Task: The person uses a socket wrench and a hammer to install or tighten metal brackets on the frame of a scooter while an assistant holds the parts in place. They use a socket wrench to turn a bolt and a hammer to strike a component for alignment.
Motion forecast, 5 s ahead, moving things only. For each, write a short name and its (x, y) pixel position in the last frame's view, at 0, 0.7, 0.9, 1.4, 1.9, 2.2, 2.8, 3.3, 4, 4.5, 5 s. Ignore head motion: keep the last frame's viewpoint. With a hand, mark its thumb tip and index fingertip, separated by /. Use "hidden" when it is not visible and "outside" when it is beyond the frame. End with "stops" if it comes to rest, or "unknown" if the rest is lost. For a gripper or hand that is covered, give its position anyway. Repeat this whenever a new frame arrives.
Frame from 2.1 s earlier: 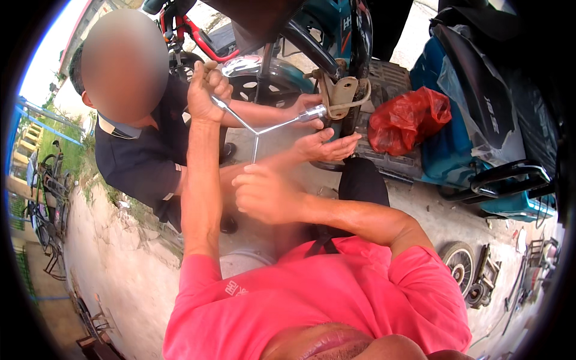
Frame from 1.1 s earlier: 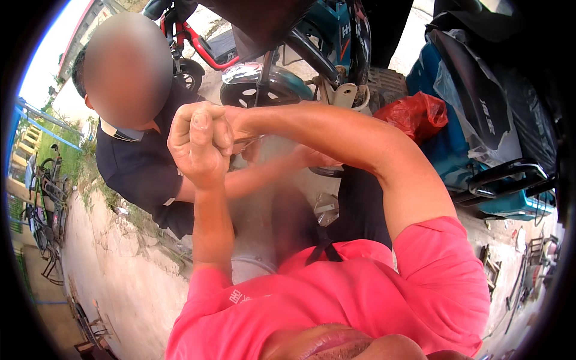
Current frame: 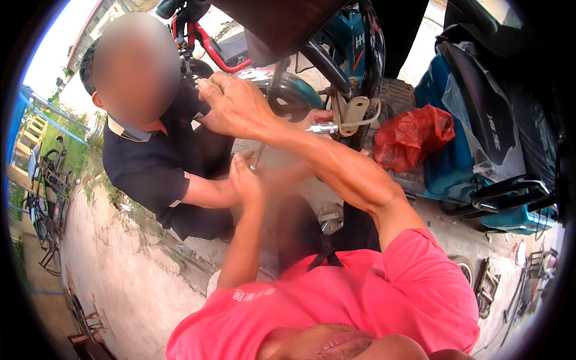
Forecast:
chrome Y-shaped socket wrench: (266, 138) (272, 139) (274, 140) (269, 139) (272, 141) (271, 131) (270, 150) (272, 145) (270, 144) (267, 138) (271, 151)
left hand: (236, 154)/(252, 151) (192, 86)/(229, 94) (199, 109)/(231, 111) (196, 100)/(228, 103) (233, 221)/(258, 194) (247, 171)/(251, 155) (208, 78)/(224, 83) (250, 183)/(253, 169) (231, 150)/(245, 143) (253, 176)/(250, 151) (217, 98)/(236, 97)
right hand: (204, 86)/(214, 98) (254, 181)/(242, 169) (250, 184)/(244, 175) (237, 142)/(242, 148) (236, 140)/(244, 139) (229, 96)/(232, 93) (250, 216)/(250, 211) (254, 183)/(251, 176) (225, 146)/(235, 147) (223, 104)/(228, 104) (244, 228)/(247, 220)

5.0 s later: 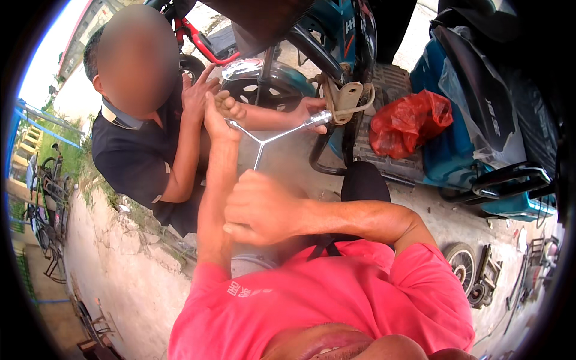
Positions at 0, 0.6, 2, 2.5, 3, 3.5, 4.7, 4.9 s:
chrome Y-shaped socket wrench: (263, 142) (261, 129) (267, 133) (266, 130) (250, 140) (257, 139) (262, 137) (264, 136)
left hand: (207, 92)/(226, 90) (186, 137)/(216, 129) (224, 126)/(242, 124) (194, 135)/(227, 118) (191, 140)/(227, 131) (220, 167)/(249, 150) (189, 127)/(226, 117) (195, 129)/(232, 116)
right hand: (239, 222)/(241, 214) (247, 174)/(247, 169) (190, 151)/(205, 144) (241, 162)/(239, 148) (256, 114)/(254, 113) (240, 144)/(241, 140) (251, 189)/(248, 183) (256, 189)/(250, 185)

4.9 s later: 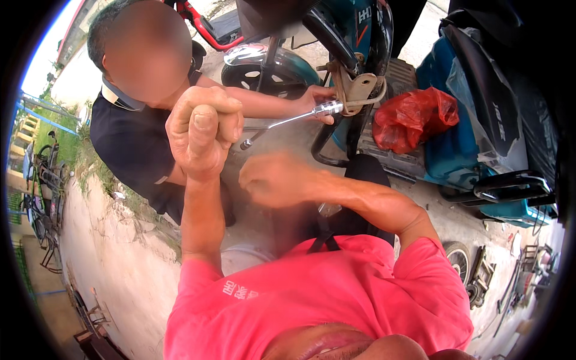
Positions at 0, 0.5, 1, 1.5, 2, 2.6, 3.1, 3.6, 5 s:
left hand: (191, 119)/(232, 104) (184, 105)/(223, 91) (247, 192)/(255, 169) (206, 83)/(226, 83) (238, 181)/(249, 151) (218, 160)/(239, 142) (248, 184)/(246, 156) (206, 85)/(229, 84) (202, 180)/(236, 155)
right hand: (254, 182)/(249, 178) (232, 145)/(238, 139) (221, 100)/(220, 96) (228, 201)/(229, 188) (241, 164)/(236, 152) (234, 135)/(235, 127) (214, 107)/(218, 100) (221, 207)/(229, 192) (350, 117)/(385, 69)

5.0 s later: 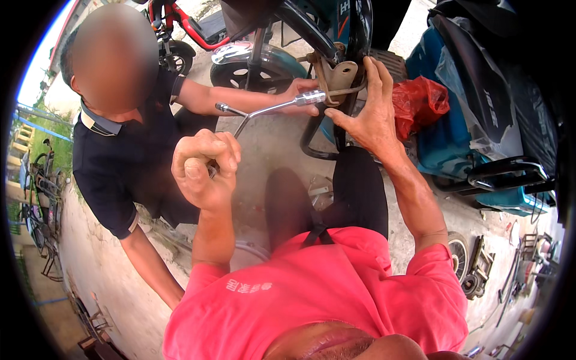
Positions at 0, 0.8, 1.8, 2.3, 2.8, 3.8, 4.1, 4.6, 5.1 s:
chrome Y-shaped socket wrench: (248, 116) (263, 116) (245, 113) (247, 110) (279, 83) (268, 51) (267, 53) (270, 60) (302, 94)
left hand: (185, 174)/(219, 148) (247, 140)/(253, 114) (240, 107)/(240, 106) (249, 75)/(257, 84) (289, 48)/(290, 61) (288, 49)/(293, 60) (288, 44)/(295, 46) (288, 48)/(297, 47) (297, 46)/(307, 51)
right hand: (337, 109)/(371, 59) (320, 99)/(356, 54) (307, 108)/(365, 67) (314, 108)/(366, 66) (307, 107)/(362, 66) (310, 107)/(365, 59) (307, 107)/(361, 62) (307, 109)/(361, 61) (328, 107)/(363, 59)

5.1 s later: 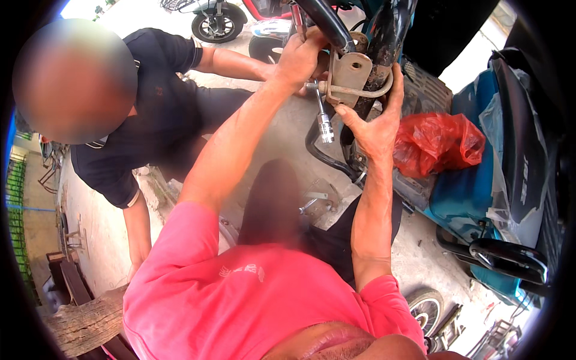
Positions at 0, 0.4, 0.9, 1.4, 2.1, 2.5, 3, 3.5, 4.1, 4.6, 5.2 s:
chrome Y-shaped socket wrench: (315, 85) (321, 88) (328, 92) (314, 86) (297, 174) (330, 204) (323, 202) (317, 200) (318, 190) stops
claw hammer with pale handle: (315, 205) (315, 205) (315, 205) (315, 205) (315, 205) hidden hidden hidden hidden (310, 186) (292, 144)
left hand: (322, 32)/(335, 40) (329, 33)/(342, 39) (334, 40)/(338, 49) (324, 33)/(341, 42) (284, 145)/(300, 156) (329, 185)/(330, 194) (319, 209)/(318, 204) (310, 203)/(308, 198) (303, 195)/(300, 191) (313, 193)/(311, 188) (298, 150)/(299, 144)
right hand: (335, 108)/(396, 66) (325, 107)/(405, 62) (325, 105)/(405, 65) (321, 106)/(399, 63) (380, 136)/(392, 118) (383, 144)/(390, 130) (362, 131)/(369, 116) (365, 148)/(373, 132) (365, 153)/(373, 135) (365, 153)/(371, 136) (366, 146)/(371, 132)

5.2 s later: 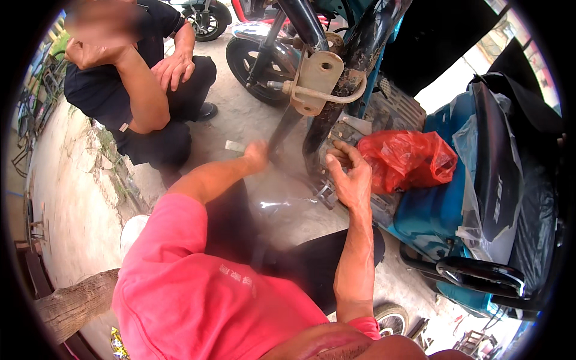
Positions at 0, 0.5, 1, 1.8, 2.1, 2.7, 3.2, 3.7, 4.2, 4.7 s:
claw hammer with pale handle: (254, 151) (221, 148) (239, 132) (266, 177) (275, 186) (184, 156) (145, 62) (151, 46) (176, 43) (211, 155)
left hand: (260, 158)/(262, 152) (236, 144)/(236, 136) (254, 140)/(258, 144) (280, 168)/(296, 183) (284, 175)/(302, 189) (237, 151)/(248, 146) (229, 67)/(230, 52) (224, 61)/(223, 51) (219, 61)/(221, 55) (194, 148)/(207, 144)
right hand: (329, 158)/(336, 144) (323, 155)/(331, 143) (291, 185)/(301, 169) (275, 258)/(281, 245) (274, 267)/(278, 260) (328, 97)/(403, 49) (295, 93)/(380, 77) (285, 92)/(376, 79) (279, 96)/(375, 77) (317, 101)/(356, 80)

